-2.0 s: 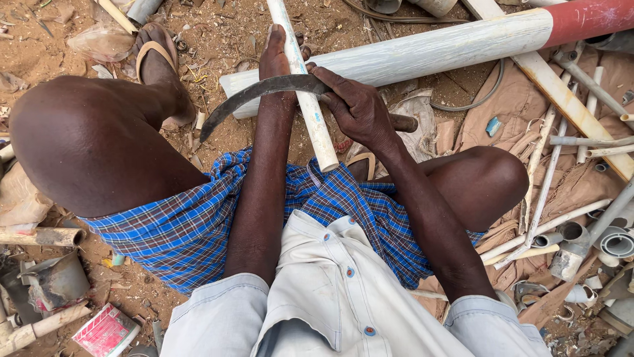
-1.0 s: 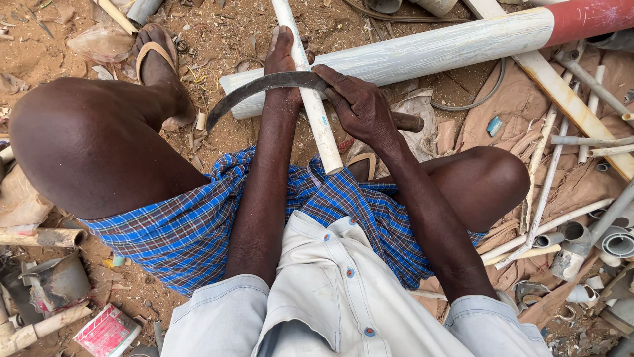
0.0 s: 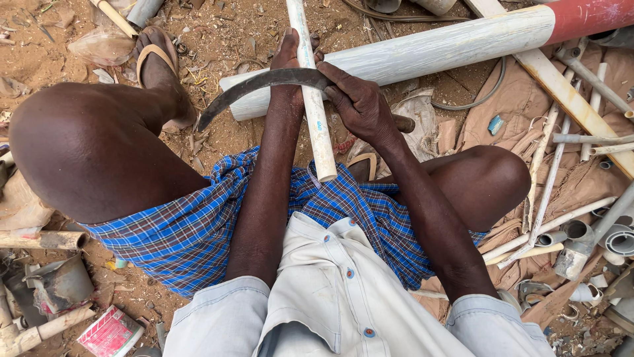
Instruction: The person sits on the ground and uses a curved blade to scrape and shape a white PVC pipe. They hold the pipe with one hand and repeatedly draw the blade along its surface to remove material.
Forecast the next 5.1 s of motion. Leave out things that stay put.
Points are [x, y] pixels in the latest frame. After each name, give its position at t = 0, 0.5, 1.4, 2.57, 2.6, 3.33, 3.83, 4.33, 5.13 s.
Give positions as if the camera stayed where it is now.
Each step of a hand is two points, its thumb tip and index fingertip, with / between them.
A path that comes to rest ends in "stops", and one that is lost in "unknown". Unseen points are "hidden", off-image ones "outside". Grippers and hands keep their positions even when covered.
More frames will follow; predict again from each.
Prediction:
thin white PVC pipe: [311, 90] [306, 87] [311, 91] [301, 86] [300, 86] [305, 86] [416, 60] [557, 63] [554, 47]
curved sickle with wooden handle: [303, 76] [303, 82] [305, 75] [294, 76] [293, 74] [316, 87] [440, 50] [570, 60] [579, 54]
left hand: [287, 30]/[301, 31] [282, 32]/[297, 32] [285, 31]/[303, 33] [280, 35]/[285, 38] [280, 36]/[284, 38] [282, 32]/[289, 33] outside/[302, 4] unknown
right hand: [324, 93]/[320, 63] [321, 95]/[316, 67] [323, 97]/[318, 68] [317, 100]/[316, 69] [316, 99]/[317, 68] [308, 118]/[315, 77] [433, 51]/[425, 31] [584, 63]/[546, 66] [585, 43]/[550, 47]

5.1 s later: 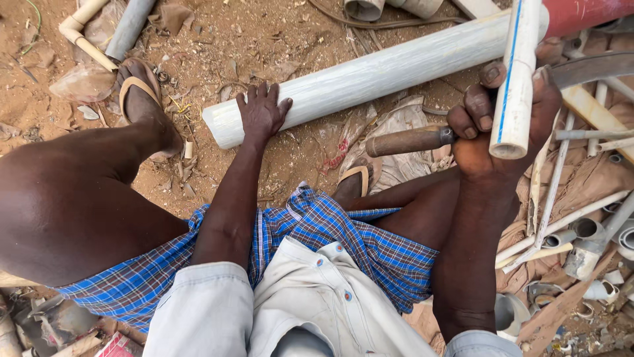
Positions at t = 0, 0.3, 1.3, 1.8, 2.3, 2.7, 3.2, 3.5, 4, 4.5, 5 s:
thin white PVC pipe: [518, 74] [473, 78] [275, 118] [267, 125] [278, 129] [280, 133] [281, 132] [283, 129] [276, 128] [283, 127] [283, 124]
curved sickle with wooden handle: [545, 81] [508, 70] [273, 160] [294, 120] [272, 117] [268, 121] [266, 127] [267, 120] [263, 139] [263, 116] [269, 119]
left hand: [288, 93]/[270, 74] [284, 67]/[268, 54] [244, 75]/[280, 87] [234, 74]/[268, 79] [244, 73]/[268, 73] [244, 73]/[280, 86] [244, 73]/[279, 86] [245, 73]/[281, 88] [239, 73]/[279, 85] [244, 74]/[284, 84] [247, 75]/[282, 87]
right hand: [551, 69]/[513, 74] [499, 69]/[467, 73] [270, 178]/[265, 158] [305, 143]/[298, 104] [298, 131]/[292, 124] [292, 134]/[289, 126] [291, 136]/[291, 117] [290, 134]/[291, 117] [283, 139]/[283, 121] [285, 135]/[286, 117] [287, 133]/[289, 114]

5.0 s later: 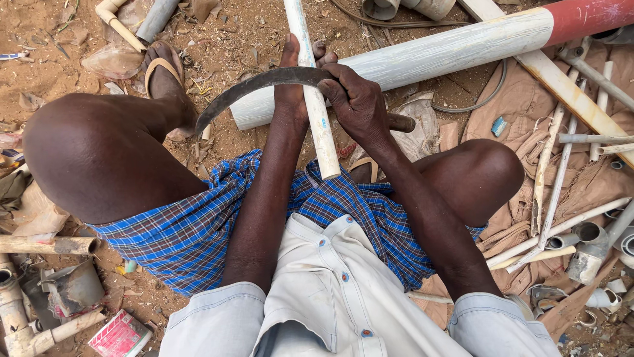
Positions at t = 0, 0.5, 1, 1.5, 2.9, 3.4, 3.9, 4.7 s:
curved sickle with wooden handle: [304, 75] [301, 70] [300, 83] [304, 82] [305, 90] [308, 74] [301, 94] [301, 82]

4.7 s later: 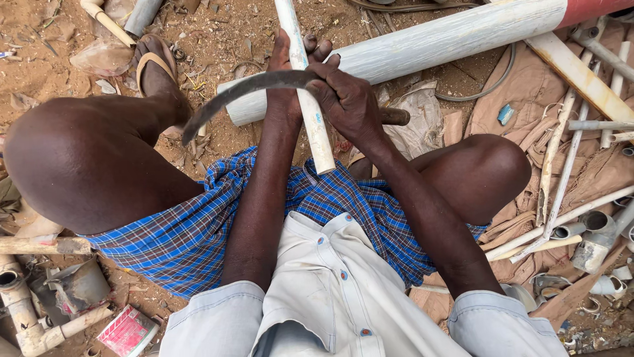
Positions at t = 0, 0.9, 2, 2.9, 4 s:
curved sickle with wooden handle: [294, 79] [292, 89] [295, 57] stops
left hand: [276, 37]/[307, 49] [279, 37]/[310, 48] [292, 43]/[318, 44] [293, 41]/[315, 38] [286, 38]/[308, 42]
right hand: [312, 87]/[310, 69] [313, 93]/[310, 73] [321, 75]/[316, 60] [324, 72]/[325, 48] [317, 81]/[316, 56]

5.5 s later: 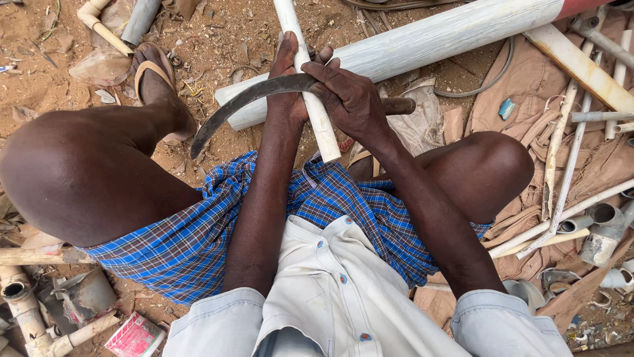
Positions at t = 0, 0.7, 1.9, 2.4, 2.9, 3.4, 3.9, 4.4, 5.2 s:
curved sickle with wooden handle: [296, 82] [298, 83] [295, 84] [301, 56] [300, 83] [307, 73] [308, 61] [303, 78] [307, 65]
left hand: [285, 39]/[299, 37] [287, 33]/[299, 34] [283, 40]/[304, 42] [283, 39]/[306, 37] [281, 38]/[306, 45] [279, 36]/[301, 37] [277, 39]/[296, 33] [280, 33]/[313, 41] [285, 30]/[324, 44]

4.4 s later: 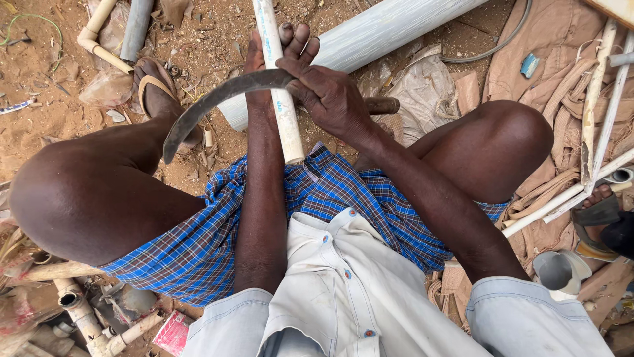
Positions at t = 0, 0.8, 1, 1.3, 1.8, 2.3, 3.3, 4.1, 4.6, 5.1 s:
thin white PVC pipe: [278, 79] [285, 75] [284, 79] [289, 77] [284, 77] [284, 77] [290, 77] [301, 79] [291, 76] [281, 80]
curved sickle with wooden handle: [274, 78] [278, 63] [276, 72] [280, 56] [276, 76] [276, 47] [282, 51] [291, 28] [280, 41] [274, 77]
left hand: [250, 34]/[285, 36] [253, 31]/[295, 37] [255, 33]/[297, 32] [256, 32]/[294, 31] [253, 32]/[294, 27] [248, 34]/[292, 24] [266, 37]/[299, 31] [274, 31]/[299, 26] [262, 32]/[299, 17] [252, 37]/[287, 20]
right hand: [291, 80]/[284, 51] [296, 78]/[290, 49] [296, 79]/[290, 49] [297, 74]/[292, 45] [296, 76]/[292, 47] [296, 70]/[291, 42] [299, 65]/[294, 37] [304, 53]/[301, 22] [300, 62]/[297, 31] [296, 74]/[291, 42]

